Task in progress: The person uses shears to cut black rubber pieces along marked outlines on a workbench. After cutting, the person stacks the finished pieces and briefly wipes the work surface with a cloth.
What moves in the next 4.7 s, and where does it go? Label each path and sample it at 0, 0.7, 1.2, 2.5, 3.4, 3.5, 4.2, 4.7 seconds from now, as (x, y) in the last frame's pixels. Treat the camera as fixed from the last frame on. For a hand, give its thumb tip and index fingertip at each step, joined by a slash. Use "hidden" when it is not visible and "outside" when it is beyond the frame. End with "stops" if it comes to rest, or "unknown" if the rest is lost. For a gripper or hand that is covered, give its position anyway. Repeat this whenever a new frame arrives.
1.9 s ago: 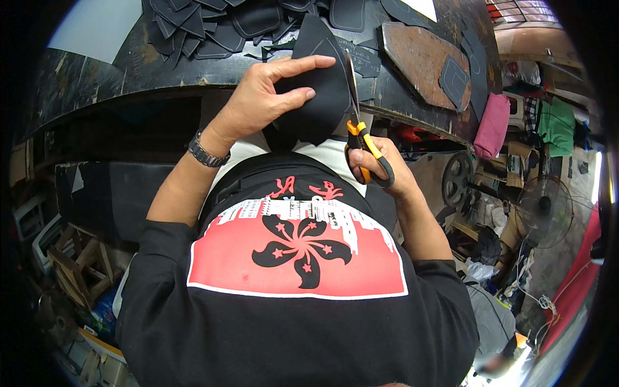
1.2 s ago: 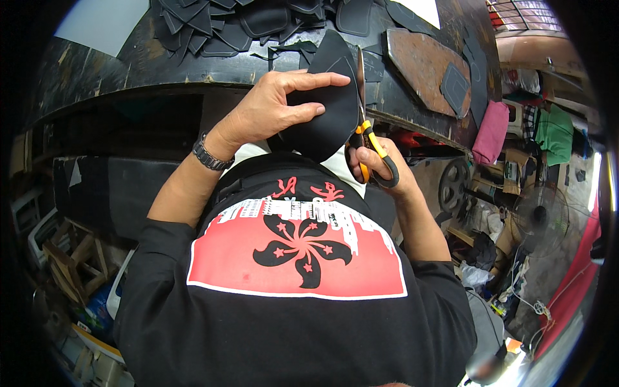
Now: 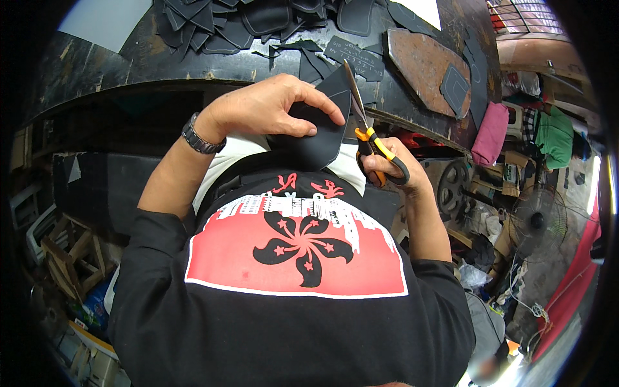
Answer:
yellow and black shears: (368, 129) (380, 120) (372, 133) (371, 140) (371, 138) (375, 136) (370, 137) (370, 139)
large curved black rubber piece: (319, 126) (341, 52) (348, 57) (333, 55) (338, 63) (342, 67) (345, 86) (345, 86)
left hand: (310, 132)/(339, 122) (355, 90)/(365, 66) (341, 69)/(337, 31) (337, 77)/(332, 27) (342, 88)/(337, 36) (344, 93)/(340, 39) (339, 116)/(352, 52) (341, 118)/(352, 56)
right hand: (363, 161)/(368, 169) (365, 145)/(353, 157) (349, 160)/(354, 165) (352, 169)/(363, 177) (352, 165)/(360, 173) (353, 161)/(361, 170) (363, 166)/(357, 176) (359, 166)/(358, 175)

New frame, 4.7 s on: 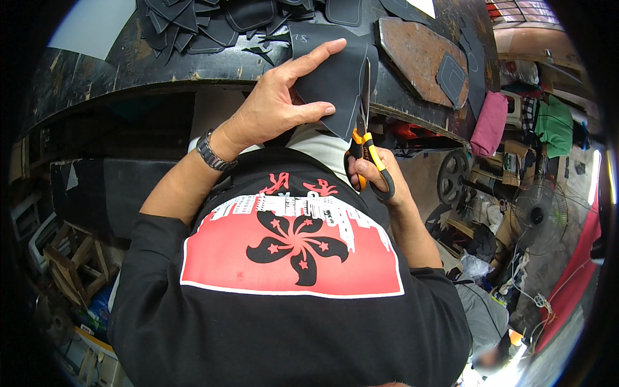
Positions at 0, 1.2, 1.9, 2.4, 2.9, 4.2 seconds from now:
yellow and black shears: (364, 133) (368, 139) (372, 133) (369, 140) (367, 126) (371, 110)
large curved black rubber piece: (335, 79) (326, 69) (332, 76) (332, 76) (331, 82) (322, 82)
left hand: (332, 112)/(341, 48) (328, 99)/(333, 31) (331, 96)/(332, 36) (331, 98)/(328, 39) (333, 110)/(331, 51) (327, 106)/(330, 52)
right hand: (353, 161)/(353, 170) (345, 162)/(355, 172) (357, 151)/(354, 167) (344, 160)/(354, 172) (350, 146)/(353, 161) (352, 131)/(357, 149)

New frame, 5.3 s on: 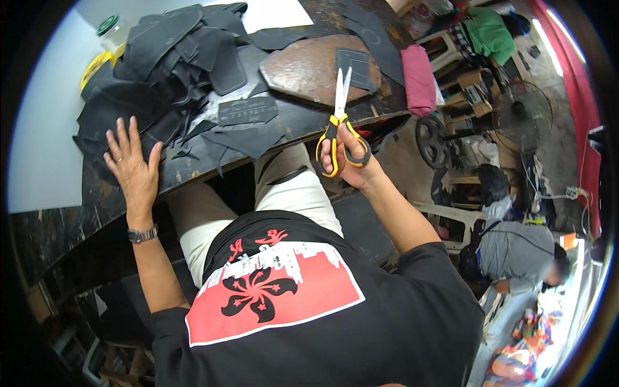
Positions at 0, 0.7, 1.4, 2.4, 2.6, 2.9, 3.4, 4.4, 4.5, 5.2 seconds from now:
yellow and black shears: (339, 118) (375, 115) (346, 60) (259, 143) (275, 133) (293, 179) (283, 180) stops
small black rubber piece with U-shaped outline: (355, 70) (355, 70) (352, 68) (256, 141) (228, 151) (199, 145) (208, 164) (212, 163) (211, 163) (221, 165)
left hand: (157, 142)/(133, 117) (142, 150)/(132, 131) (143, 150)/(140, 139) (256, 162)/(233, 118) (226, 154)/(197, 118) (200, 148)/(166, 118) (225, 168)/(208, 133) (226, 171)/(208, 130) (225, 170)/(206, 130) (224, 182)/(217, 131)
right hand: (343, 123)/(330, 144) (356, 127)/(358, 144) (357, 79)/(362, 75) (255, 168)/(259, 161) (271, 175)/(275, 174) (302, 208)/(305, 209) (291, 212)/(301, 209) (291, 218)/(305, 210) stops

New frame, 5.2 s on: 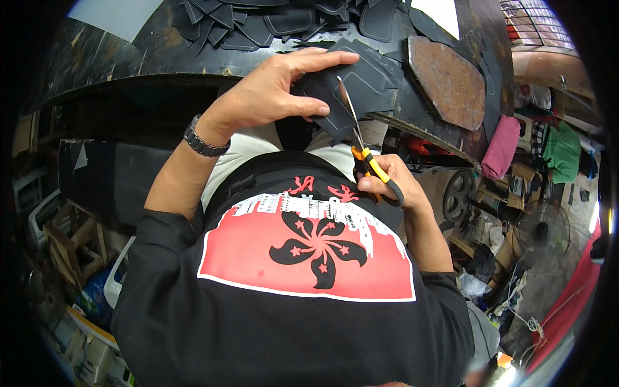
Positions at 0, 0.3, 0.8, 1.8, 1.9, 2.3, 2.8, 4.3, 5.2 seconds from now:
yellow and black shears: (362, 149) (358, 151) (363, 154) (372, 147) (375, 147) (376, 153) (372, 146) (367, 148) (374, 139)
small black rubber piece with U-shaped outline: (346, 95) (342, 103) (338, 102) (359, 90) (366, 88) (367, 97) (363, 92) (352, 101) (370, 91)
left hand: (326, 111)/(352, 63) (324, 123)/(355, 68) (319, 111)/(353, 66) (346, 107)/(351, 50) (353, 110)/(354, 50) (347, 113)/(363, 55) (354, 114)/(356, 51) (343, 91)/(366, 38) (368, 103)/(381, 44)
right hand: (354, 185)/(363, 186) (357, 186)/(365, 187) (361, 189)/(369, 188) (384, 176)/(366, 185) (380, 179)/(368, 190) (385, 184)/(369, 189) (374, 177)/(364, 188) (357, 180)/(361, 185) (378, 170)/(363, 178)

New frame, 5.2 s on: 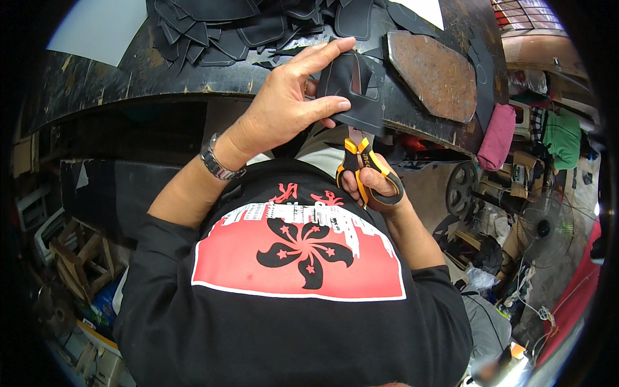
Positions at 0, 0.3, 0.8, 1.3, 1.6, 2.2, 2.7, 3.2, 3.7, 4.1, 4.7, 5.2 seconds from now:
yellow and black shears: (358, 141) (355, 136) (353, 131) (352, 127) (352, 128) (364, 144) (358, 147) (356, 149) (359, 153) (354, 150) (415, 109) (429, 75)
small black rubber piece with U-shaped outline: (346, 93) (347, 87) (339, 80) (339, 83) (337, 88) (312, 126) (312, 107) (313, 114) (298, 110) (301, 115) (303, 50) (258, 70)
left hand: (345, 106)/(353, 43) (352, 105)/(350, 41) (348, 103)/(349, 52) (348, 106)/(345, 55) (347, 106)/(347, 62) (315, 106)/(333, 97) (310, 118)/(327, 109) (310, 122)/(328, 116) (302, 115)/(320, 108) (305, 121)/(323, 114) (313, 67)/(321, 30) (254, 82)/(257, 62)
right hand: (363, 173)/(350, 182) (346, 166)/(344, 179) (341, 158)/(345, 172) (334, 147)/(339, 164) (334, 151)/(342, 167) (364, 184)/(363, 180) (352, 187)/(359, 176) (355, 189)/(360, 181) (352, 189)/(366, 186) (346, 186)/(362, 185) (391, 126)/(393, 134) (407, 80)/(419, 98)

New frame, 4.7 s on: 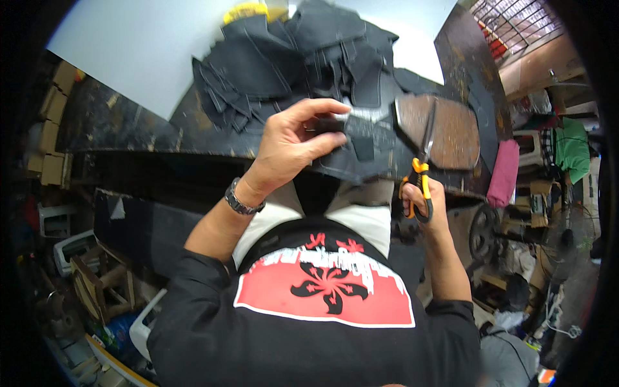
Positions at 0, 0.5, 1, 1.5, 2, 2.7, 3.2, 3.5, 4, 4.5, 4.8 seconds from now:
yellow and black shears: (421, 165) (432, 132) (426, 140) (425, 137) (362, 170) (344, 184) (353, 187) (352, 191) (358, 189) (361, 188) (352, 192)
small black rubber piece with U-shaped outline: (327, 128) (291, 140) (338, 191) (327, 197) (290, 98) (306, 123) (322, 123) (318, 117) (316, 112) (315, 111) (315, 124)
left hand: (335, 141)/(339, 111) (288, 150)/(290, 133) (330, 208)/(341, 188) (318, 215)/(339, 140) (310, 127)/(309, 90) (318, 145)/(316, 104) (325, 136)/(325, 100) (317, 147)/(309, 82) (334, 137)/(332, 96) (330, 141)/(325, 101) (334, 144)/(327, 102)
right hand: (402, 183)/(405, 189) (414, 140)/(426, 153) (408, 144)/(425, 158) (408, 143)/(424, 155) (351, 197)/(353, 197) (340, 212)/(344, 210) (348, 216)/(351, 214) (344, 224)/(353, 217) (351, 219)/(352, 215) (349, 214)/(350, 216) (341, 219)/(344, 218)

